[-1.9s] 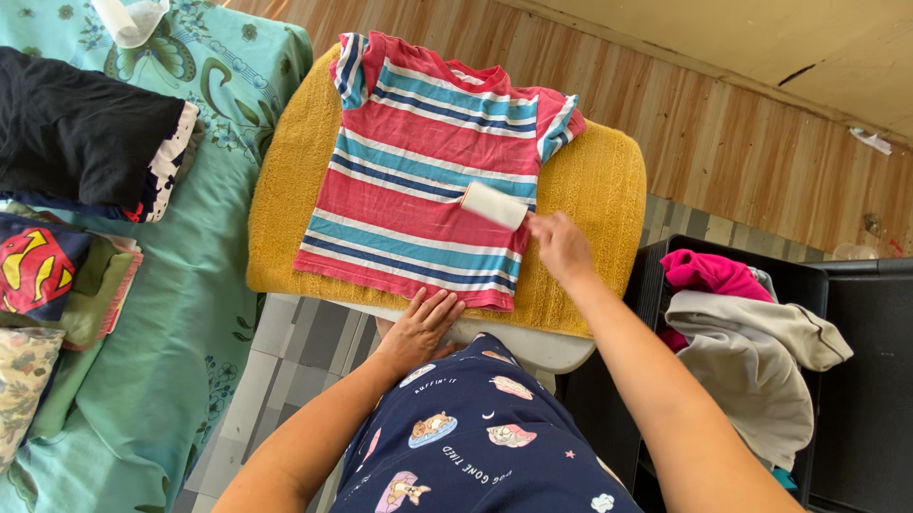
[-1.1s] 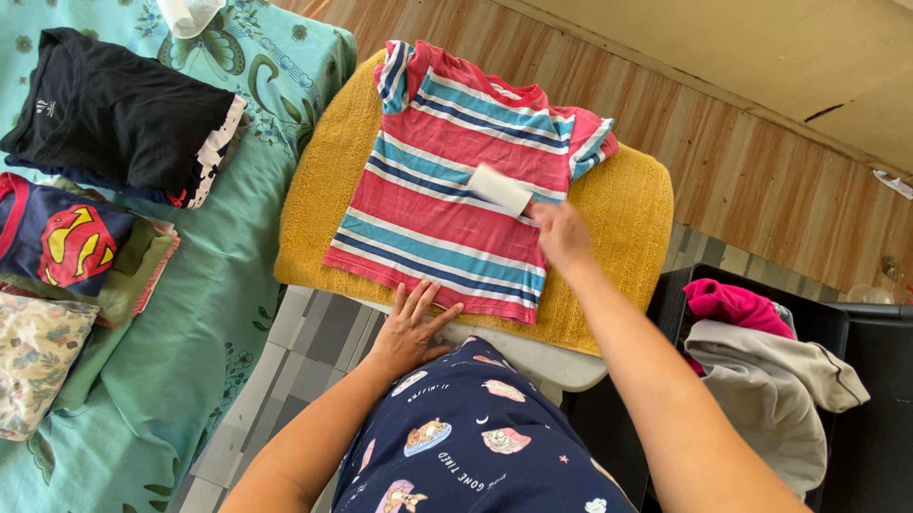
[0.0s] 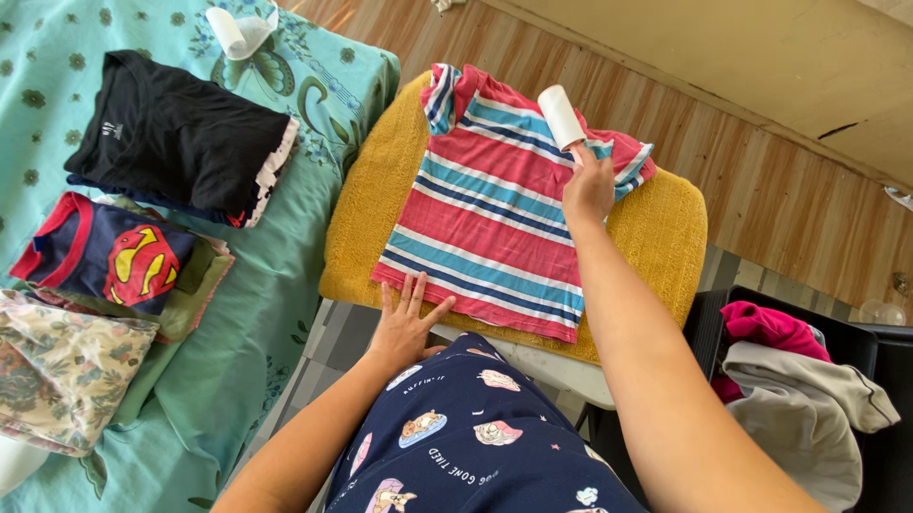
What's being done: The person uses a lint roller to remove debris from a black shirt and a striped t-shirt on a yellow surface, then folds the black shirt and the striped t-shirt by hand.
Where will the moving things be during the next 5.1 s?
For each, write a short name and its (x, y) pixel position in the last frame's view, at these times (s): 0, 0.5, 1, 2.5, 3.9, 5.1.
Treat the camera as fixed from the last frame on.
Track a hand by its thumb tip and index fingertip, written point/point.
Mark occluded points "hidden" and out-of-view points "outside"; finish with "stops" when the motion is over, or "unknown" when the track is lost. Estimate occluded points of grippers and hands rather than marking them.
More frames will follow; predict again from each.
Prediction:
white lint roller: (564, 123) (448, 192) (405, 257) (564, 334) (565, 216) (553, 130)
red and blue striped t-shirt: (504, 207) (504, 207) (504, 207) (479, 252) (495, 245) (495, 245)
left hand: (448, 349)/(452, 294) (410, 324)/(420, 285) (398, 329)/(393, 273) (374, 299)/(379, 266) (496, 309)/(457, 243) (449, 261)/(413, 212)
right hand: (572, 170)/(570, 156) (493, 209)/(483, 206) (453, 268)/(442, 259) (559, 377)/(561, 370) (598, 252)/(587, 239) (570, 188)/(570, 167)

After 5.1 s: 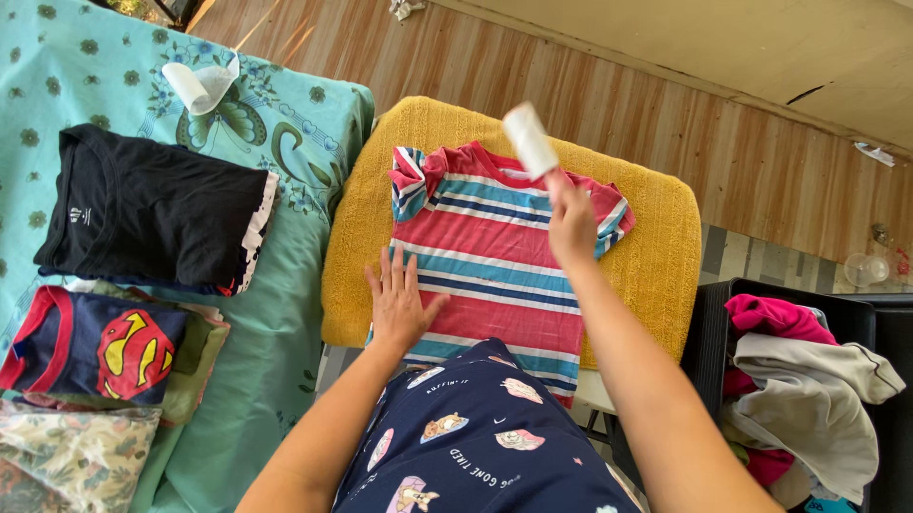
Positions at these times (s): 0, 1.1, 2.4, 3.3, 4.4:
white lint roller: (532, 145) (511, 116) (610, 154) (583, 287) (666, 256)
red and blue striped t-shirt: (492, 264) (492, 264) (475, 265) (490, 220) (496, 231)
left hand: (446, 288)/(403, 244) (433, 287)/(391, 214) (413, 146)/(414, 144) (372, 291)/(376, 285) (500, 386)/(519, 337)
right hand: (556, 201)/(553, 180) (529, 174)/(524, 154) (598, 211)/(611, 201) (595, 323)/(603, 316) (648, 305)/(651, 284)

